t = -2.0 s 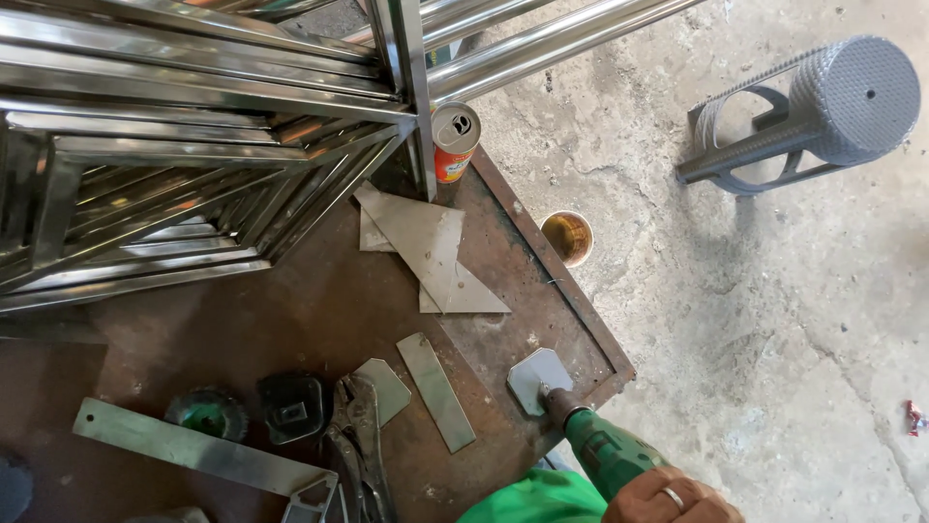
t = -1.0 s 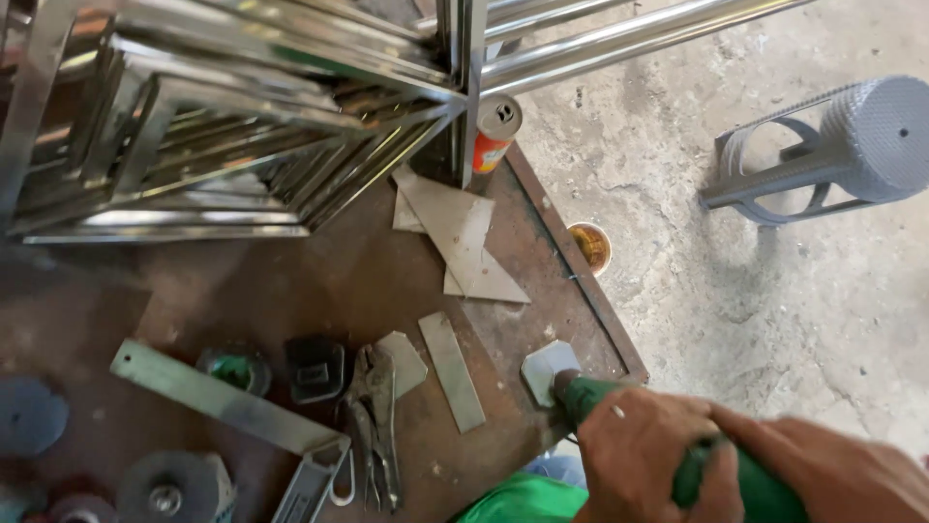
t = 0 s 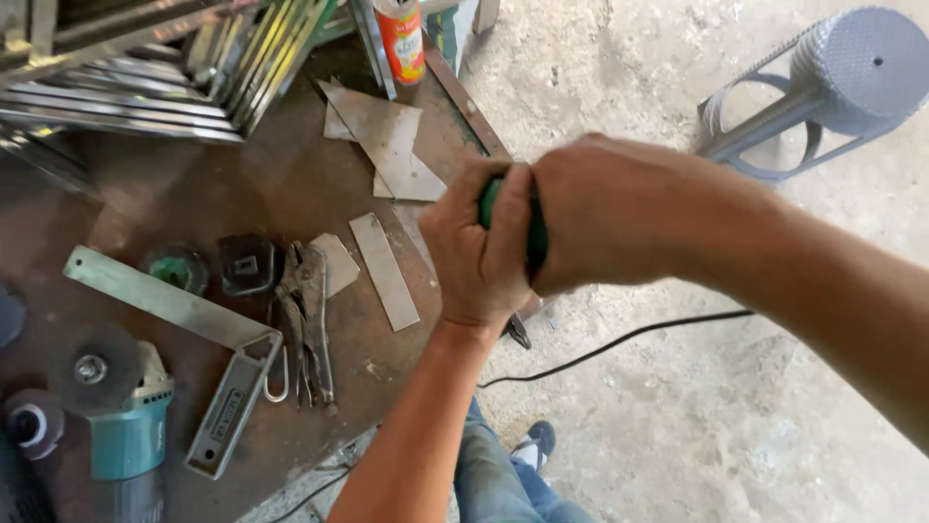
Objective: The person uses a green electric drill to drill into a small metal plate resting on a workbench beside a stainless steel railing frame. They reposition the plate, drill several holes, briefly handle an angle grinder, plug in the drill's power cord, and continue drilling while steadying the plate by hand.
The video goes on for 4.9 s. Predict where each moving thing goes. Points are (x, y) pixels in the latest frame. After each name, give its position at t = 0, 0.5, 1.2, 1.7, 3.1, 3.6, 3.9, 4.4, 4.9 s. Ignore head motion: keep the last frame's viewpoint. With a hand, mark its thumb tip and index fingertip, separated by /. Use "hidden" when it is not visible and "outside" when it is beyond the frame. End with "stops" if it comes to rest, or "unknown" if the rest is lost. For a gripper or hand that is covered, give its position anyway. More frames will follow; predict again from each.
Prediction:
green electric drill: (515, 222) (515, 212) (515, 206) (512, 211) (485, 225) (495, 211) (479, 204) (500, 176) (498, 171)
left hand: (519, 178)/(527, 180) (521, 169)/(528, 166) (506, 166)/(522, 168) (500, 170)/(515, 174) (479, 181)/(497, 178) (492, 168)/(509, 164) (494, 161)/(505, 146) (507, 132)/(527, 142) (509, 136)/(529, 143)
right hand: (552, 283)/(573, 279) (557, 274)/(578, 269) (550, 276)/(576, 267) (541, 282)/(563, 271) (532, 264)/(558, 277) (530, 253)/(548, 264) (508, 266)/(538, 249) (518, 264)/(543, 230) (512, 254)/(550, 221)

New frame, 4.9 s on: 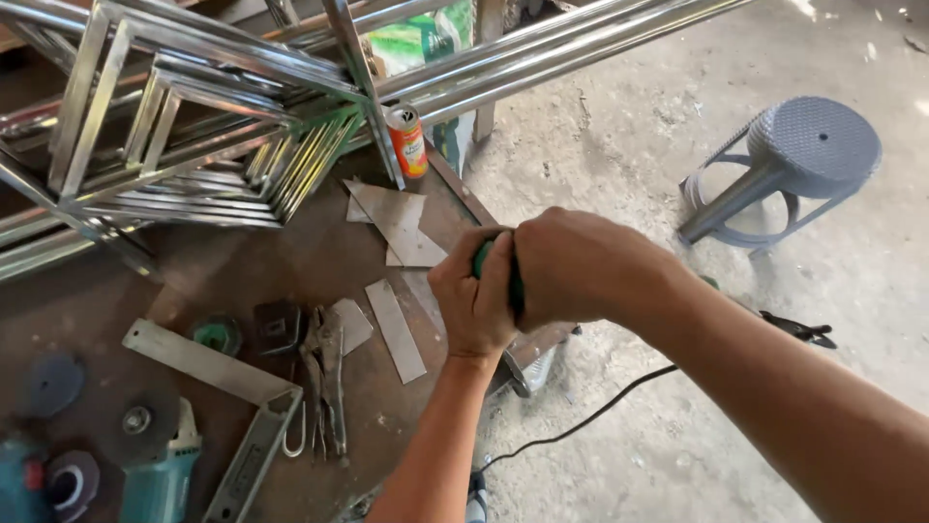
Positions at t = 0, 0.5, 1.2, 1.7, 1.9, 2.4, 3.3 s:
left hand: (505, 245)/(521, 248) (496, 239)/(513, 239) (497, 237)/(515, 237) (487, 239)/(506, 238) stops
right hand: (517, 330)/(545, 302) (508, 322)/(531, 296) (507, 324)/(527, 292) (498, 321)/(521, 293) stops

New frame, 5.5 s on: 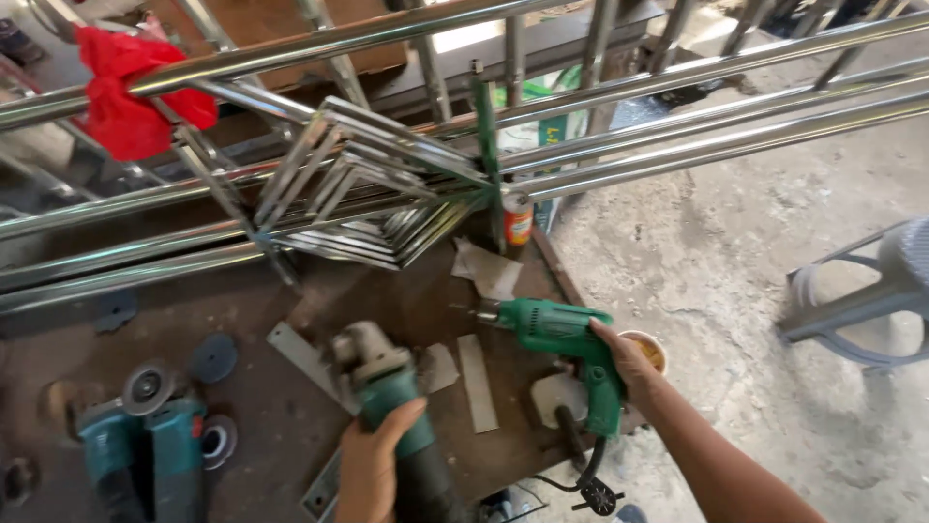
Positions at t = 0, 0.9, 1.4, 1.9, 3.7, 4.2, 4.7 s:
green electric drill: (569, 337) (581, 309) stops
teal angle grinder with dark cutting disc: (395, 414) (444, 371) (488, 359) (485, 339) stops
left hand: (405, 404)/(401, 402) (435, 406)/(447, 408) unknown
right hand: (597, 325)/(586, 347) (434, 425)/(439, 410) (501, 395)/(516, 389) outside outside outside outside

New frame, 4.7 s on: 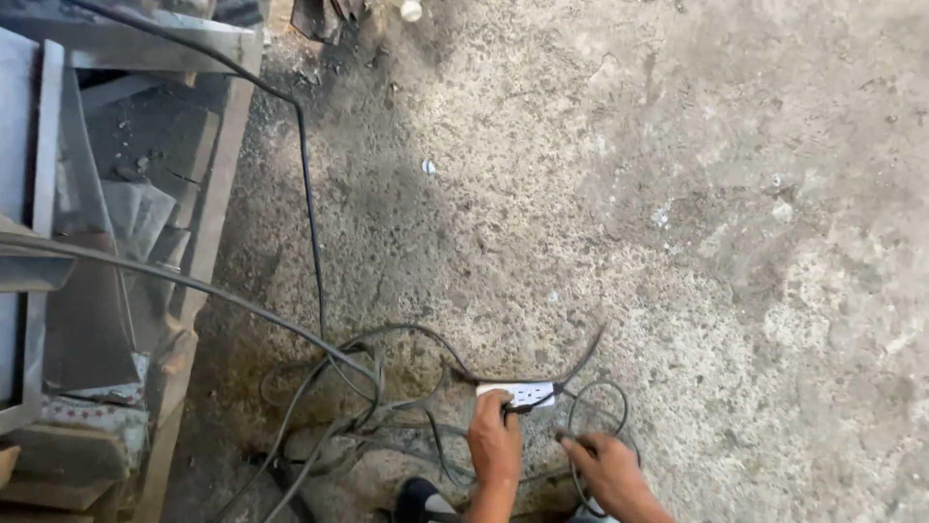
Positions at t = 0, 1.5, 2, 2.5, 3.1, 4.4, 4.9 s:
white power strip: (515, 394) outside hidden hidden hidden hidden hidden

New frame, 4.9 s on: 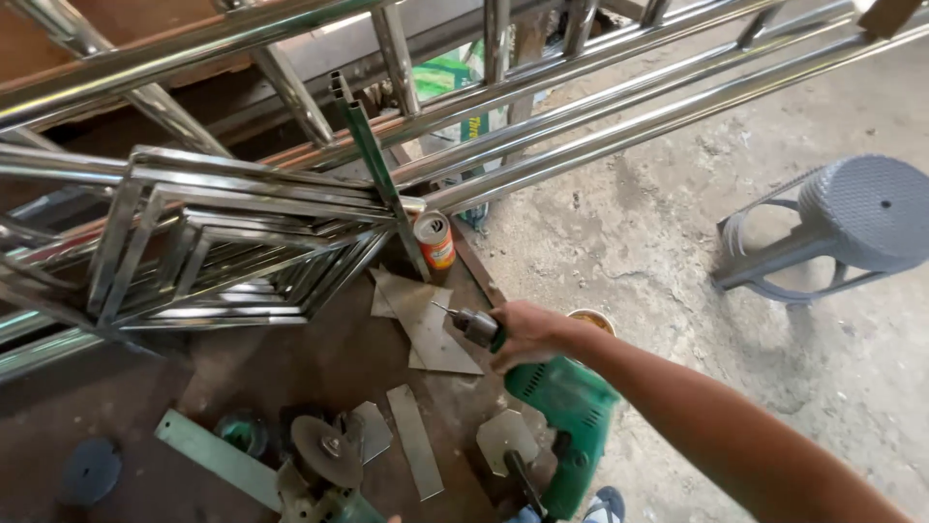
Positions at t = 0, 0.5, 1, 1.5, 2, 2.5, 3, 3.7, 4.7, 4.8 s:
green electric drill: (556, 389) outside outside (795, 495) (841, 489) (828, 495) (816, 483) (822, 478) (813, 477) (814, 476)
teal angle grinder with dark cutting disc: hidden (575, 400) (704, 358) (720, 369) (772, 371) (782, 378) stops
right hand: (497, 371)/(499, 348) (846, 522)/(844, 510) outside/(813, 508) (776, 499)/(767, 484) (819, 500)/(810, 494) (800, 509)/(798, 486) (787, 491)/(790, 474) (790, 497)/(802, 477) (783, 496)/(791, 472) (783, 495)/(789, 472)

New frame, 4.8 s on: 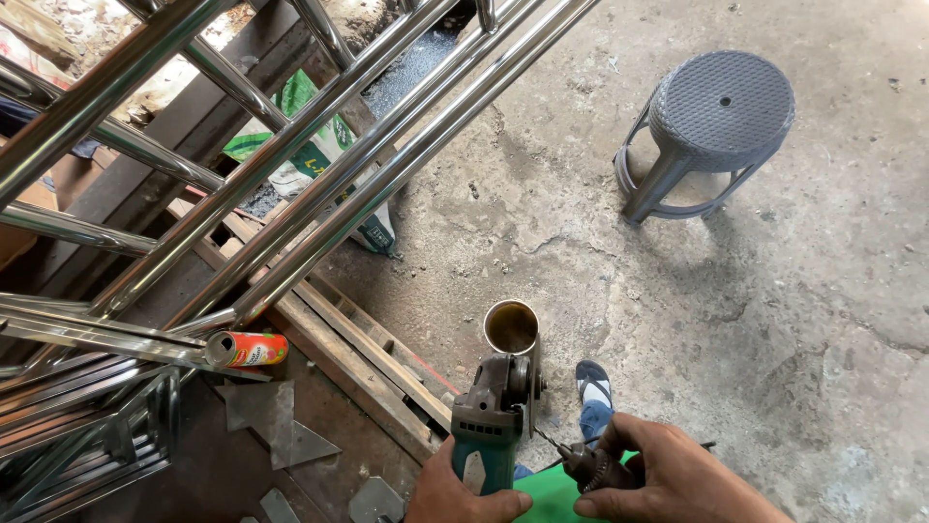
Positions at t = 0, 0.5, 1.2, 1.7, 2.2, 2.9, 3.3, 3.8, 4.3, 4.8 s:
right hand: (580, 509)/(598, 471) (579, 507)/(602, 471) (578, 512)/(600, 473) (578, 511)/(599, 474) (600, 496)/(601, 489) (595, 495)/(595, 484) (594, 496)/(593, 485) (591, 499)/(590, 488) (587, 504)/(591, 489) (590, 507)/(589, 490)

